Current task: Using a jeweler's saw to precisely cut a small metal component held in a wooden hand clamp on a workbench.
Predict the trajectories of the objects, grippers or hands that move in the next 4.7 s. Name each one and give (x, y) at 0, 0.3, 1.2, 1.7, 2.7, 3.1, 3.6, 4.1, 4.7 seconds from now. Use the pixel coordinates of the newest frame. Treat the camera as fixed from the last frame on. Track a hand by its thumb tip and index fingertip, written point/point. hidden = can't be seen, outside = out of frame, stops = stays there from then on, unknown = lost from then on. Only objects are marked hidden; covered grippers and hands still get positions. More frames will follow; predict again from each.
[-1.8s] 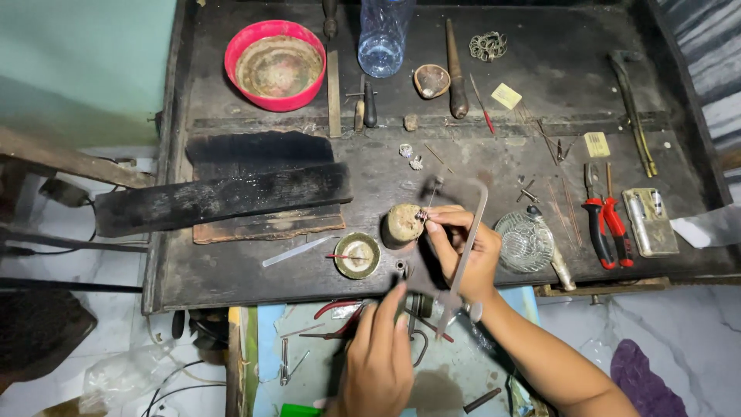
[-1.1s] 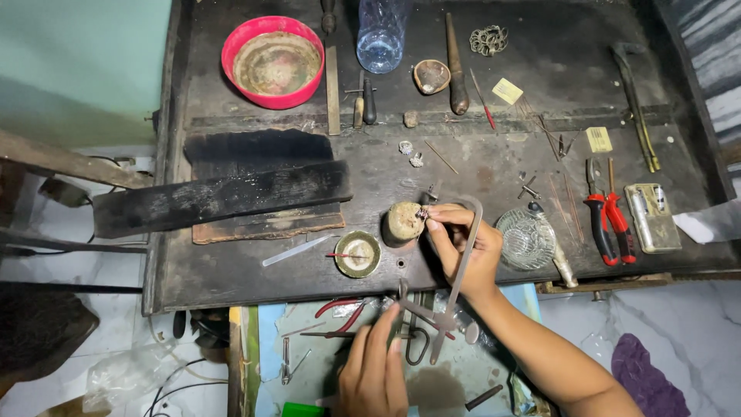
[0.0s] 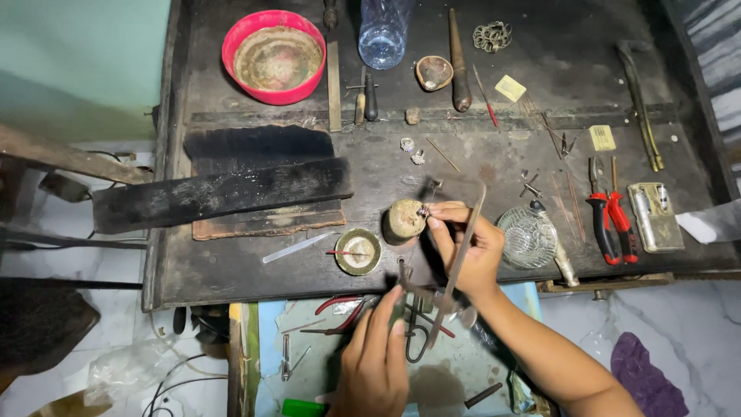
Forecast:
jeweler's saw: (449, 287) (444, 283) (362, 268) (382, 261) (381, 264) (366, 259) (358, 263) (358, 261) (342, 269)
left hand: (396, 324)/(399, 288) (395, 322)/(397, 286) (385, 327)/(389, 294) (390, 321)/(393, 289) (388, 322)/(390, 292) (389, 313)/(395, 286) (382, 324)/(386, 293) (384, 321)/(389, 291) (369, 332)/(374, 299)

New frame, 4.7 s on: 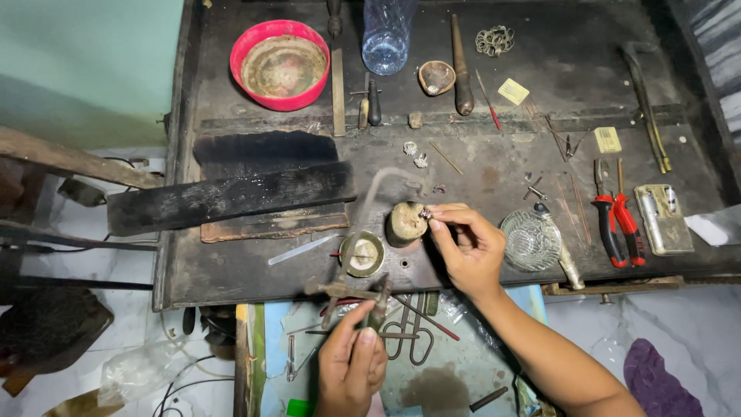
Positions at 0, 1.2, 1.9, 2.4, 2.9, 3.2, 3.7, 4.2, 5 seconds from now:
jeweler's saw: (345, 272) (357, 283) (362, 283) (383, 281) (435, 299) (440, 283) (440, 282) (453, 273) (462, 264)
left hand: (371, 334)/(377, 303) (384, 331)/(378, 301) (385, 331)/(380, 303) (388, 334)/(376, 302) (394, 336)/(395, 300) (397, 319)/(399, 282) (396, 319)/(399, 282) (409, 313)/(408, 274) (412, 305)/(414, 268)

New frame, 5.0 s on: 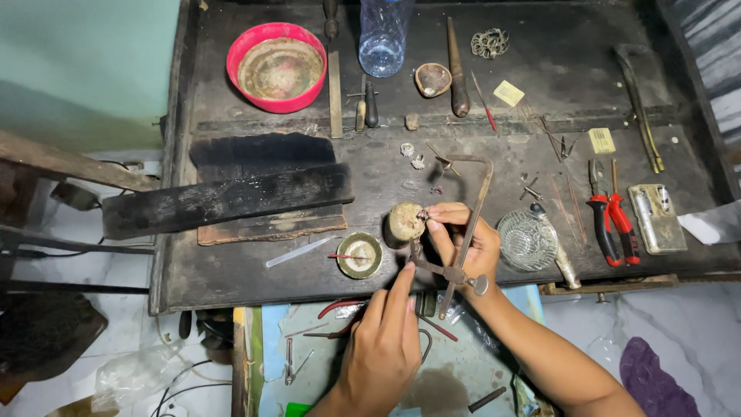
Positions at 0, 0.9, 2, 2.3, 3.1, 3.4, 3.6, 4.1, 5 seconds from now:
jeweler's saw: (460, 262) (450, 277) (452, 293) (452, 291) (452, 298) (453, 288) (458, 278) (449, 289) (451, 305)
left hand: (411, 304)/(412, 266) (405, 320)/(405, 282) (397, 334)/(400, 296) (394, 332)/(400, 296) (393, 339)/(398, 306) (397, 325)/(400, 292) (403, 316)/(405, 281) (395, 327)/(400, 291) (392, 339)/(399, 307)

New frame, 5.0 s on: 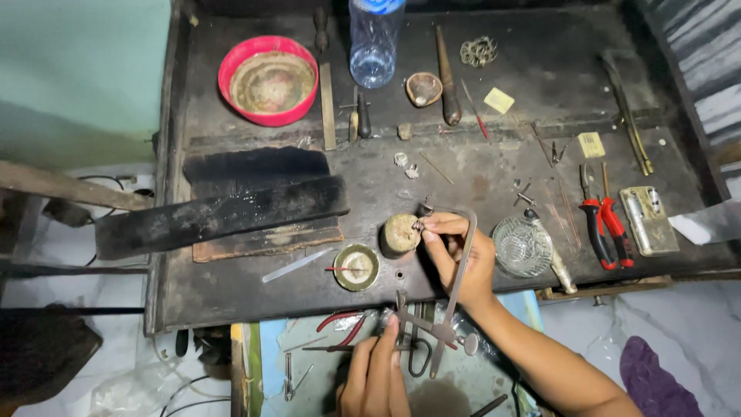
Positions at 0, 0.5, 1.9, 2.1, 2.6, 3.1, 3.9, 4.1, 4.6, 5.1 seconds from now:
jeweler's saw: (449, 316) (452, 299) (376, 273) (358, 281) (361, 262) (356, 274) (351, 293) (351, 292) (348, 291) (348, 285)
left hand: (391, 353)/(398, 320) (397, 336)/(401, 302) (390, 332)/(390, 301) (381, 342)/(383, 308) (386, 323)/(392, 293) (383, 336)/(390, 305) (372, 341)/(376, 315) (374, 342)/(377, 315) (376, 344)/(376, 315) (381, 344)/(377, 308)

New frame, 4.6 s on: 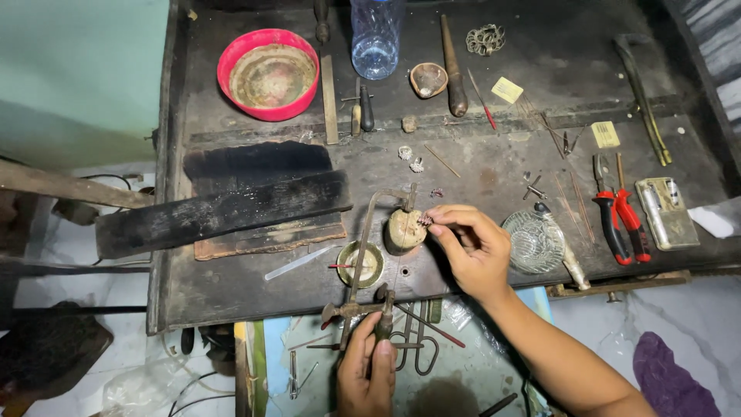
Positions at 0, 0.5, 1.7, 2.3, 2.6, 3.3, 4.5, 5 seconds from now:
jeweler's saw: (354, 288) (354, 283) (374, 263) (375, 264) (369, 265) (365, 267) (362, 276) (397, 279)
left hand: (383, 343)/(383, 314) (387, 343)/(383, 307) (403, 329)/(404, 295) (401, 330)/(403, 298) (401, 330)/(403, 297) (397, 332)/(399, 301) (397, 339)/(398, 307) (388, 340)/(383, 303)

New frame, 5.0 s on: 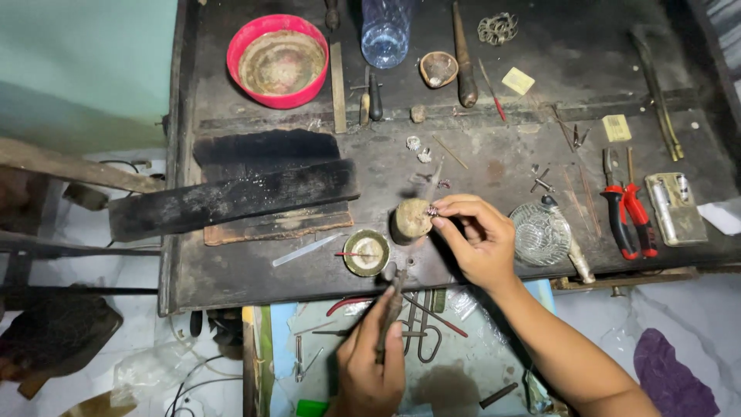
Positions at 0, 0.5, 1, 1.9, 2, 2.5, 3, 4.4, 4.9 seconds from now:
jeweler's saw: (403, 269) (440, 293) (442, 294) (441, 292) (442, 293) (463, 277) (466, 263) (466, 268) (471, 270)
left hand: (393, 328)/(388, 292) (401, 326)/(400, 295) (403, 328)/(401, 298) (402, 326)/(400, 296) (402, 326)/(400, 296) (414, 322)/(413, 285) (418, 309)/(416, 272) stops

